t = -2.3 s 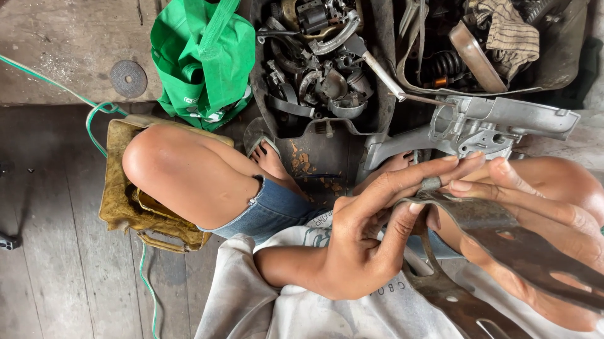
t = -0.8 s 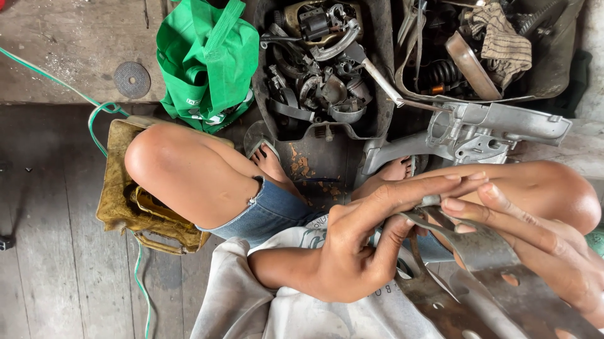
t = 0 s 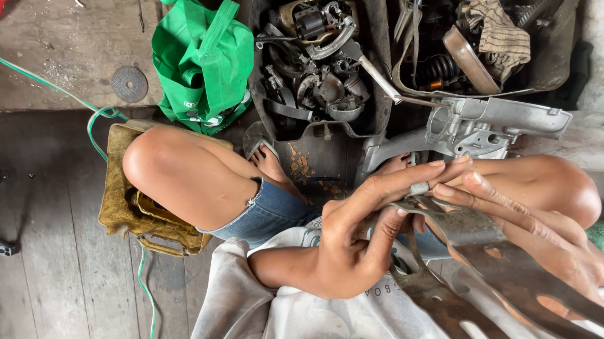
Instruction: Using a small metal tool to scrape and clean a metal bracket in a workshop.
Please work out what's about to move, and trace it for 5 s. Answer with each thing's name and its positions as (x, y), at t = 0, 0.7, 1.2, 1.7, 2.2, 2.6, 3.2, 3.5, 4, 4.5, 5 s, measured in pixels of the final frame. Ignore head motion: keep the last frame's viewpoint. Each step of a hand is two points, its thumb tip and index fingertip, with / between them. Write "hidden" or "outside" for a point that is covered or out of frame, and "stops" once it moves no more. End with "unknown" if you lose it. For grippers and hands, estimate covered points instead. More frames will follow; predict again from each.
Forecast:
rusty slotted metal bracket: (481, 250) (487, 247) (491, 246) (483, 257) (475, 246) (473, 240) (453, 250) (453, 262) (466, 289) (456, 291) (449, 288)
small flat metal scraper blade: hidden hidden hidden hidden hidden hidden hidden (475, 206) (467, 218) (458, 228) (445, 226)
left hand: (404, 208)/(425, 170) (403, 210)/(428, 170) (405, 212)/(433, 170) (408, 213)/(434, 177) (403, 213)/(424, 175) (407, 210)/(426, 171) (403, 212)/(420, 171) (401, 212)/(418, 171) (408, 222)/(434, 187) (401, 218)/(437, 205) (393, 218)/(426, 198)
right hand: (485, 255)/(462, 188) (466, 269)/(471, 188) (479, 271)/(481, 180) (514, 283)/(478, 214) (500, 282)/(450, 208) (487, 257)/(480, 193) (495, 241)/(469, 197) (493, 203)/(531, 195) (492, 244)/(500, 230) (483, 250)/(470, 210) (470, 286)/(471, 248)

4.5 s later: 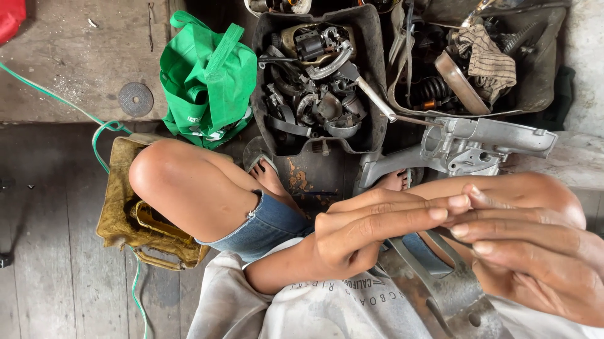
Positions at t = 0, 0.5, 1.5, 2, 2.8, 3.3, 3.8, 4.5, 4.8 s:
rusty slotted metal bracket: (451, 292) (444, 289) (445, 291) (439, 292) (436, 295) (425, 288) (416, 283) stops
small flat metal scraper blade: (453, 237) (440, 233) (442, 235) (441, 238) (467, 257) (494, 221) (498, 203) (494, 212) (488, 229)
left hand: (398, 225)/(431, 210) (391, 225)/(420, 204) (384, 229)/(425, 205) (383, 232)/(420, 208) (385, 229)/(421, 216) (374, 229)/(420, 212) (372, 228)/(416, 205) stops
right hand: (477, 259)/(464, 220) (465, 290)/(465, 252) (460, 278)/(468, 249) (469, 285)/(462, 240) (463, 280)/(465, 256) (492, 222)/(518, 202) (487, 208)/(500, 187) (481, 214)/(485, 211) (480, 237)/(483, 226)

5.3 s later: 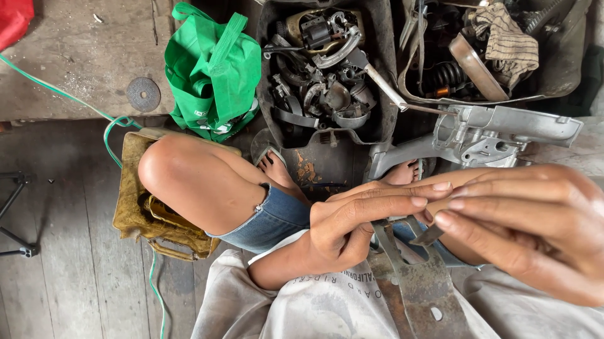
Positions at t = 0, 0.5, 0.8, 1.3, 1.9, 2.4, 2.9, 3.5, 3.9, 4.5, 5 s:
rusty slotted metal bracket: (423, 284) (424, 282) (428, 286) (429, 292) (434, 286) (434, 306) (437, 288) (433, 293) (432, 291) (440, 292) (436, 285)
small flat metal scraper blade: (434, 232) (419, 220) (420, 224) (418, 228) (414, 226) (418, 240) (416, 223) (416, 229) (417, 228) (419, 230) (419, 224)
left hand: (375, 222)/(415, 202) (380, 221)/(411, 196) (377, 226)/(414, 199) (376, 229)/(412, 206) (386, 225)/(420, 206) (382, 236)/(422, 219) (384, 226)/(420, 202) (383, 228)/(419, 211) (378, 231)/(418, 208) (387, 226)/(422, 213) (381, 227)/(420, 204)
right hand: (443, 234)/(435, 219) (427, 232)/(437, 233) (431, 238)/(439, 233) (433, 240)/(447, 224) (432, 234)/(440, 223) (444, 250)/(446, 238) (439, 239)/(455, 218) (429, 238)/(433, 237) (432, 226)/(437, 232) (442, 244)/(438, 229) (439, 239)/(442, 223)

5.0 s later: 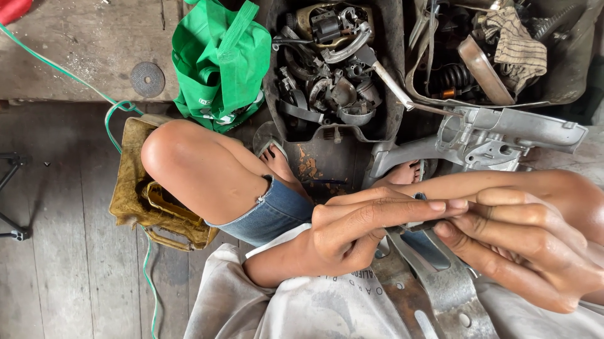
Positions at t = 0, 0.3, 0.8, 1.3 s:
rusty slotted metal bracket: (445, 289) (449, 289) (454, 302) (451, 292)
small flat metal scraper blade: (427, 226) (425, 228) (431, 237) (429, 228)
right hand: (446, 243)/(451, 227) (440, 231)/(460, 218) (452, 248)/(464, 235) (442, 235)/(455, 227)

